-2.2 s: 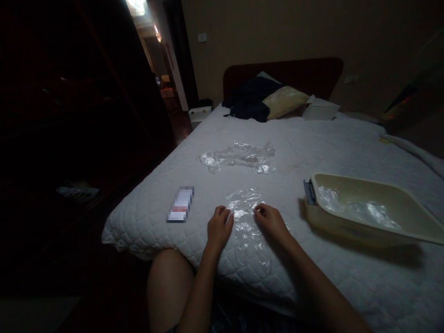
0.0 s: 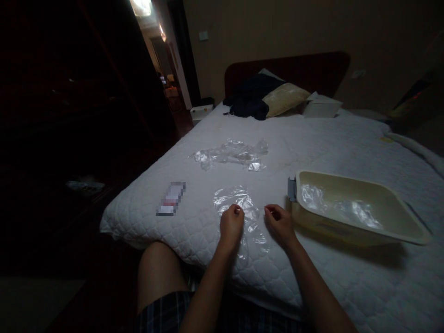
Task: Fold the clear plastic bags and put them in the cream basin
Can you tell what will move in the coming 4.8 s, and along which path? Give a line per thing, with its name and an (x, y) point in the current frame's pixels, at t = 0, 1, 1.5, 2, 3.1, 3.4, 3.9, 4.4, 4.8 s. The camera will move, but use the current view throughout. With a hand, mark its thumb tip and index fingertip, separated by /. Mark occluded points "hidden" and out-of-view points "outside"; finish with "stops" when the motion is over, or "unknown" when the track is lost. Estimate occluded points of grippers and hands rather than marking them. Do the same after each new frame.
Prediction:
clear plastic glove-shaped bag: (246, 225) (237, 221) (239, 222) (239, 224) (239, 227) (238, 226) (240, 230) stops
left hand: (241, 210)/(242, 209) (206, 203)/(208, 204) (216, 201)/(216, 200) (216, 201)/(218, 200) (212, 202)/(213, 199) (209, 198)/(213, 198) (211, 209)/(212, 214) (220, 216)/(218, 214) (220, 214)/(219, 214)
right hand: (266, 208)/(265, 209) (255, 196)/(254, 198) (248, 196)/(247, 195) (248, 198)/(246, 197) (255, 195)/(253, 193) (251, 192)/(249, 193) (257, 205)/(260, 211) (254, 211)/(254, 210) (253, 208)/(252, 211)

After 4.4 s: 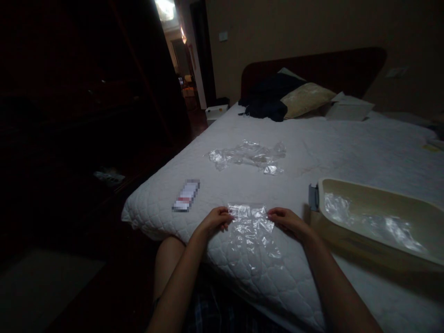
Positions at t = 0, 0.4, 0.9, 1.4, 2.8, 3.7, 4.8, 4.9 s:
clear plastic glove-shaped bag: (253, 234) (251, 234) (253, 233) (253, 237) (261, 237) (264, 232) stops
left hand: (234, 217)/(231, 215) (234, 215)/(232, 216) (232, 214)/(232, 214) (232, 219)/(231, 215) (253, 216)/(252, 213) (243, 218)/(242, 209) (240, 233)/(246, 232) (238, 239)/(246, 238)
right hand: (269, 216)/(268, 215) (269, 213)/(267, 216) (267, 213)/(266, 211) (268, 215)/(267, 212) (277, 209)/(273, 207) (284, 216)/(283, 207) (289, 238)/(282, 235) (289, 243)/(281, 240)

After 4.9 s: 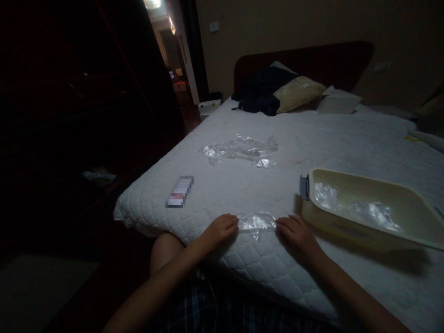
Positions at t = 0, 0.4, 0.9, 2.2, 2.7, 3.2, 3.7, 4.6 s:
clear plastic glove-shaped bag: (257, 223) (256, 224) (249, 224) (248, 223) (248, 222) (246, 221) stops
left hand: (233, 231)/(240, 230) (231, 243)/(242, 236) (230, 242)/(241, 233) (238, 247)/(242, 247) (235, 228)/(241, 225) (238, 226)/(240, 225) stops
right hand: (281, 232)/(274, 230) (281, 228)/(275, 228) (265, 216)/(264, 215) (256, 207)/(254, 207) (265, 235)/(254, 230) (259, 229)/(250, 224) stops

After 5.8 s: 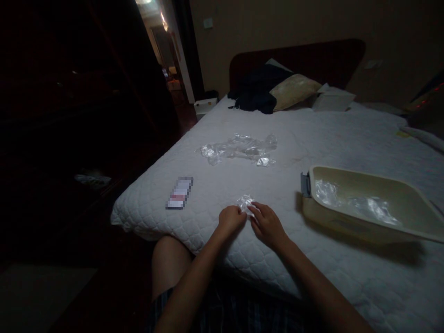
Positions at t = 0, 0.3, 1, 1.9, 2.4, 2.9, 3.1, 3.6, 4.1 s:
clear plastic glove-shaped bag: (245, 205) (247, 207) (249, 207) (251, 214) (257, 219) (265, 213) (266, 213) (263, 215) (255, 213)
left hand: (244, 213)/(242, 217) (239, 206)/(239, 211) (243, 214)/(248, 208) (245, 210)/(245, 211) (249, 218)/(248, 219) (246, 218)/(244, 210) (248, 217)/(243, 214) (248, 211)/(254, 214) (251, 215)/(249, 216)
right hand: (254, 219)/(249, 209) (253, 217)/(247, 209) (255, 218)/(251, 207) (275, 207)/(264, 203) (260, 214)/(256, 211) (270, 208)/(268, 206) (271, 208)/(270, 205) (269, 210)/(266, 207) (260, 214)/(259, 208)

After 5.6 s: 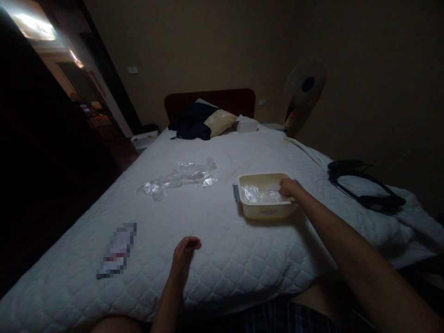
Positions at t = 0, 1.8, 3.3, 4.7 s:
pile of clear plastic bags: (179, 179) (179, 179) (184, 176) (168, 203)
left hand: (191, 238)/(197, 240) (189, 233)/(195, 238) (173, 226)/(173, 227) (175, 223)/(172, 219)
right hand: (278, 190)/(277, 187) (251, 181)/(249, 179) (194, 182)/(190, 180) (196, 214)/(193, 208)

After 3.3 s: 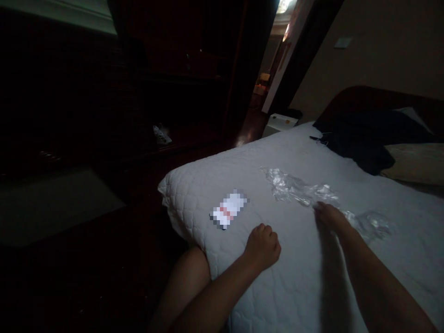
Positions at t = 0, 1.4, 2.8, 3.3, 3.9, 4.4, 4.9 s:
pile of clear plastic bags: (318, 196) (301, 222) (294, 215) (290, 211) (304, 224) stops
crumpled clear plastic bag: hidden hidden (299, 244) (340, 255) (328, 327) outside outside
thin clear plastic bag: hidden hidden hidden hidden hidden (301, 270) (280, 231)
left hand: (277, 243)/(275, 242) (285, 245)/(282, 235) (277, 242)/(279, 231) (267, 237)/(276, 229) outside/(323, 322) (315, 280)/(297, 269) (288, 219)/(279, 214)
right hand: (320, 212)/(316, 205) (324, 277)/(320, 260) (305, 253)/(304, 247) (374, 258)/(355, 253) outside (372, 325)/(364, 318) outside/(385, 319)

